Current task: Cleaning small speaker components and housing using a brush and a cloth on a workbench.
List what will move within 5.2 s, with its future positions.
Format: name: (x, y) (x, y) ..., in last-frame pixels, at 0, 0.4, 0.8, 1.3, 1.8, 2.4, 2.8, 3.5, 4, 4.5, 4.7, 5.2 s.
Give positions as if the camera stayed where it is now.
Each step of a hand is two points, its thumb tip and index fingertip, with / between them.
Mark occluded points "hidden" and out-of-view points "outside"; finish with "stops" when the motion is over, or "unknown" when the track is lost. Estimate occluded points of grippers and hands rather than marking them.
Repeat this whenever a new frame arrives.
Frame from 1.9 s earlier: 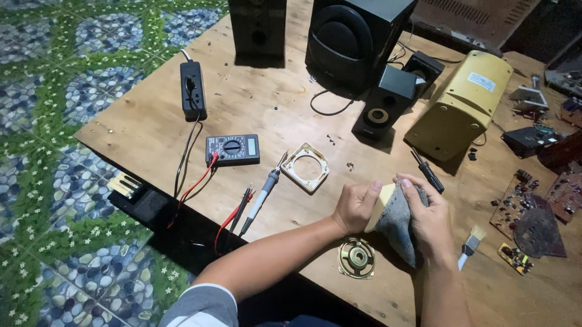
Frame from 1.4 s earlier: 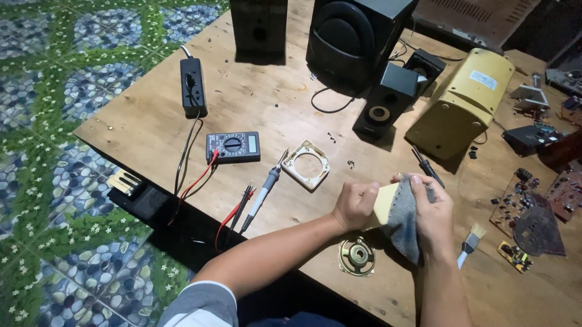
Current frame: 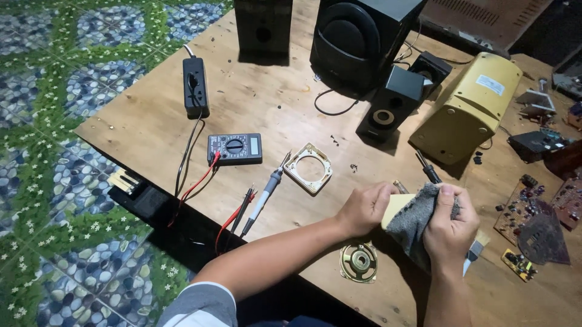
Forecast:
small cream speaker housing: (397, 210) (400, 214) (399, 204) (401, 207) (393, 193) (395, 198) (395, 199) (383, 202) (392, 197) stops
grey cleaning cloth: (416, 223) (418, 224) (414, 221) (416, 233) (399, 225) (441, 221) (466, 212) (401, 197) (414, 200) (416, 204) stops
left hand: (388, 191)/(395, 195) (400, 202)/(406, 193) (394, 191)/(386, 206) (392, 189)/(383, 204) (379, 174)/(391, 171) (378, 180)/(373, 198) stops
right hand: (446, 190)/(434, 191) (448, 189)/(432, 188) (442, 183)/(428, 184) (433, 184)/(426, 182) (419, 185)/(414, 178) (466, 217)/(462, 193) (524, 200)/(504, 204) (395, 190)/(392, 179) (416, 181)/(410, 203) (421, 185)/(414, 213) stops

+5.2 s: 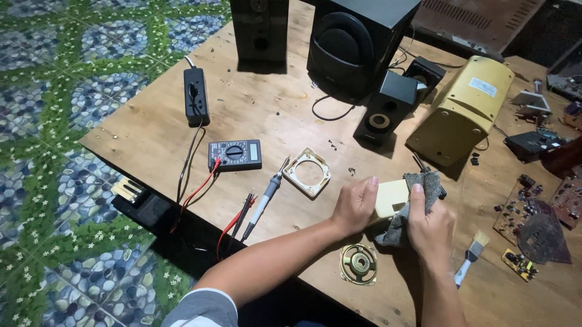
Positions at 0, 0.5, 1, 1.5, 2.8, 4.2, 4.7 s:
small cream speaker housing: (392, 198) (392, 197) (390, 198) (384, 200) (380, 204) (387, 212) (382, 217)
grey cleaning cloth: (414, 205) (414, 208) (424, 201) (401, 189) (399, 186) (420, 200) (441, 211)
left hand: (373, 179)/(371, 200) (372, 177)/(370, 199) (373, 181)/(370, 199) (374, 182)/(373, 199) (373, 182)/(373, 201) (372, 192)/(366, 213) (383, 191)/(380, 202)
right hand: (419, 185)/(412, 215) (424, 186)/(415, 222) (435, 191)/(429, 206) (392, 197)/(397, 175) (390, 195)/(389, 180) (415, 195)/(406, 184) (389, 198)/(384, 182)

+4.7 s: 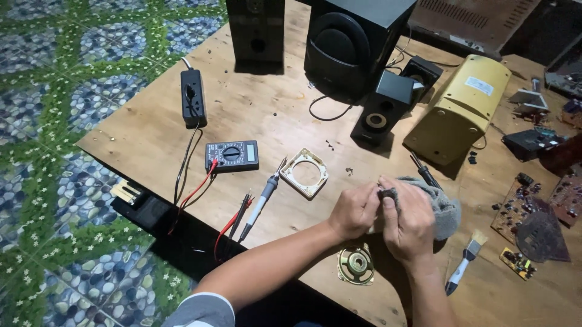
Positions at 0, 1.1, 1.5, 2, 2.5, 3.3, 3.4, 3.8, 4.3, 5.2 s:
small cream speaker housing: (378, 216) (385, 209) (388, 206) (386, 210) (380, 213) (378, 207) (373, 211) (375, 204) (380, 206) (377, 211)
grey cleaning cloth: (436, 209) (427, 212) (434, 206) (445, 211) (440, 213) (396, 193) (415, 202) (406, 190) (411, 188) (411, 192)
left hand: (379, 189)/(376, 201) (364, 187)/(367, 211) (366, 181)/(376, 205) (378, 185)/(386, 189) (363, 181)/(376, 206) (368, 183)/(370, 204) (364, 180)/(369, 201) (361, 177)/(371, 193) (365, 181)/(372, 199) (371, 201)/(370, 203)
right hand: (385, 197)/(380, 180) (363, 200)/(365, 181) (403, 183)/(377, 175) (406, 189)/(395, 177) (393, 190)/(383, 180) (398, 189)/(399, 175) (386, 193)/(391, 178) (387, 197)/(384, 181) (400, 189)/(394, 179) (371, 210)/(367, 187)

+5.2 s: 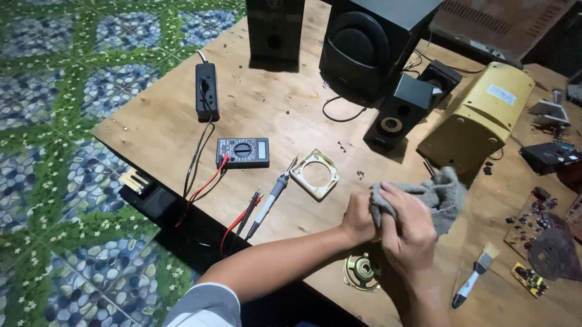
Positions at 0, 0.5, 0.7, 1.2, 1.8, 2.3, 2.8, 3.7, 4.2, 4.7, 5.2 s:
small cream speaker housing: (389, 216) (387, 219) (384, 225) (396, 218) (392, 221) (392, 223) (401, 210) (402, 211) (399, 215) (389, 220) (385, 224)
grey cleaning cloth: (427, 200) (412, 199) (416, 204) (414, 192) (420, 199) (413, 196) (408, 182) (543, 214) (516, 252) stops
left hand: (384, 206)/(383, 208) (374, 181)/(383, 217) (374, 182)/(381, 216) (373, 182)/(383, 213) (384, 189)/(379, 209) (388, 185)/(380, 211) (384, 183)/(383, 207) (383, 186)/(378, 208) (397, 204)/(386, 215) (374, 229)/(366, 238) (345, 256)/(339, 236)
right hand: (385, 216)/(382, 192) (406, 199)/(401, 190) (390, 203)/(393, 192) (425, 191)/(421, 185) (428, 207)/(425, 190) (418, 187)/(412, 181) (432, 190)/(425, 181) (548, 220)/outside (385, 225)/(403, 179) (385, 246)/(407, 185) (378, 252)/(400, 196)

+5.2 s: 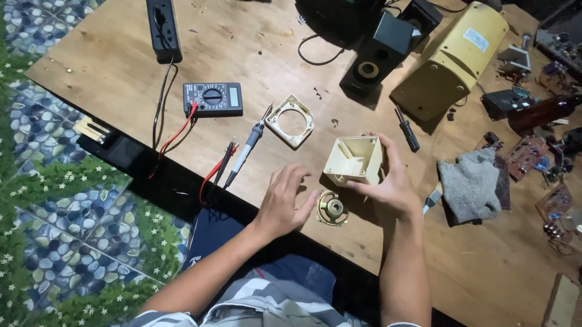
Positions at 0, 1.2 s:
small cream speaker housing: (355, 162) (333, 94)
left hand: (315, 192)/(310, 174) (313, 201)/(312, 201)
right hand: (346, 187)/(371, 135) (323, 117)/(358, 73)

